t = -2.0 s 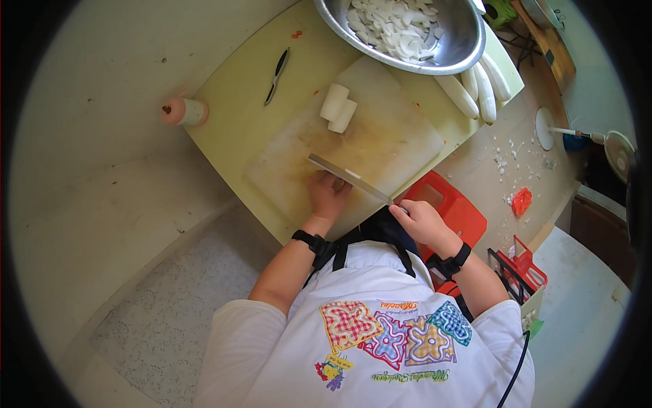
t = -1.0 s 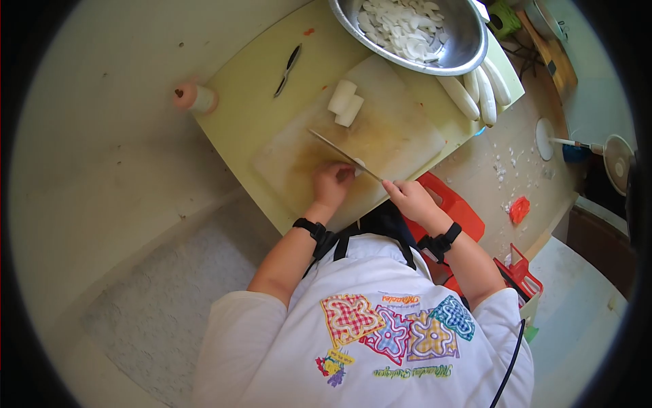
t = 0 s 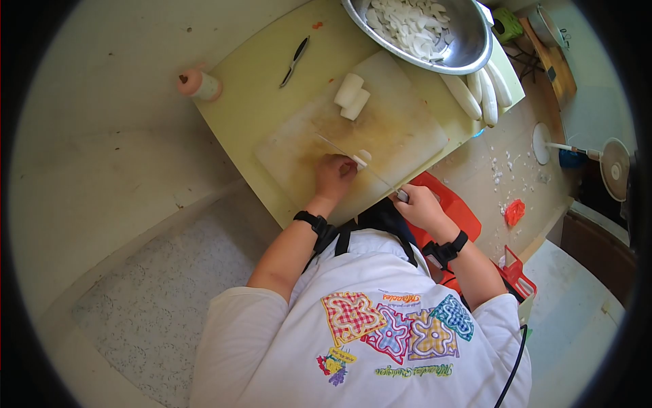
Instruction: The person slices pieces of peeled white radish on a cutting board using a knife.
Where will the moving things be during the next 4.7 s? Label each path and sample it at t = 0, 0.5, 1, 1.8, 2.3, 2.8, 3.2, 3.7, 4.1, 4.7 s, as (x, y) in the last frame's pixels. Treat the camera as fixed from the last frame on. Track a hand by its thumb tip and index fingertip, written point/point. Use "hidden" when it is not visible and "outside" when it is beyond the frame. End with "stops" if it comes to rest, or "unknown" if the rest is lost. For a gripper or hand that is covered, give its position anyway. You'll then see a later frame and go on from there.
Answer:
steel cleaver knife: (359, 163) (356, 164) (340, 152) (360, 165) (344, 155) (371, 170) (348, 147) (354, 146) (356, 153) (353, 155)
right hand: (398, 200)/(399, 197) (396, 202)/(397, 200) (382, 190)/(386, 191) (397, 200)/(401, 201) (381, 192)/(385, 192) (407, 209)/(412, 210) (385, 185)/(390, 187) (390, 183)/(398, 185) (392, 193)/(397, 192) (390, 195)/(393, 190)

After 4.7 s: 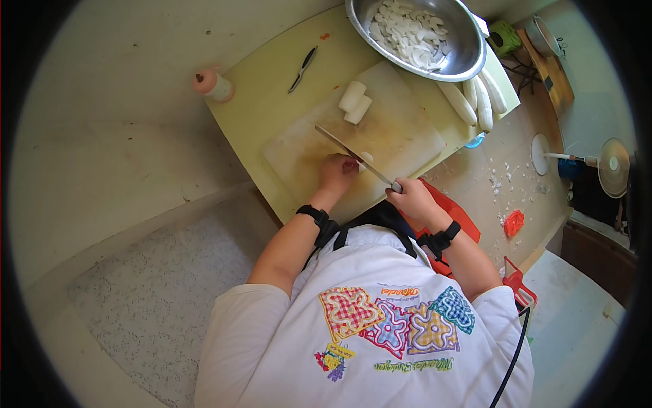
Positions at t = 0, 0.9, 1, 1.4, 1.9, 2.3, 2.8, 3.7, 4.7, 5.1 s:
steel cleaver knife: (356, 155) (358, 159) (360, 160) (366, 164) (368, 167) (365, 165) (352, 152) (350, 157) (345, 151) (341, 144)
right hand: (390, 192)/(392, 189) (391, 193)/(393, 194) (393, 195)/(394, 196) (399, 199)/(399, 198) (400, 203)/(400, 200) (399, 201)/(399, 199) (386, 188)/(391, 191) (384, 192)/(389, 193) (377, 185)/(382, 187) (372, 181)/(377, 185)

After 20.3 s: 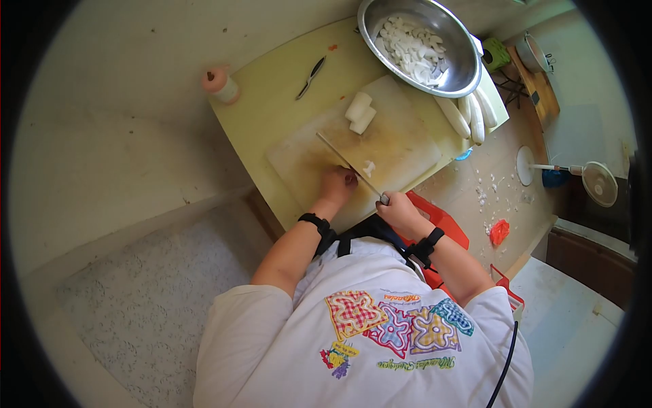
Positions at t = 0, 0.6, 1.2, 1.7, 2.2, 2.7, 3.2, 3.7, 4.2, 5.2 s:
steel cleaver knife: (350, 165) (351, 150) (356, 176) (388, 167) (429, 137) (427, 134) (424, 136) (417, 135) (416, 135) (399, 155)
peeled white radish chunk: (363, 120) (363, 120) (363, 120) (363, 120) (363, 120) (363, 120) (375, 154) (376, 157) (374, 158) (384, 159)
left hand: (354, 180)/(353, 178) (350, 178)/(348, 176) (296, 197)/(295, 196) (328, 168)/(325, 167) (359, 114)/(339, 103) (361, 121)/(344, 113) (379, 160)/(369, 150) (380, 162)/(371, 153) (325, 153)/(322, 154) (387, 161)/(383, 153)
right hand: (379, 205)/(381, 206) (377, 189)/(385, 193) (384, 207)/(392, 213) (419, 190)/(425, 197) (453, 162)/(454, 169) (453, 161)/(455, 166) (450, 162)/(453, 166) (442, 170)/(444, 170) (434, 170)/(440, 180) (430, 176)/(435, 194)

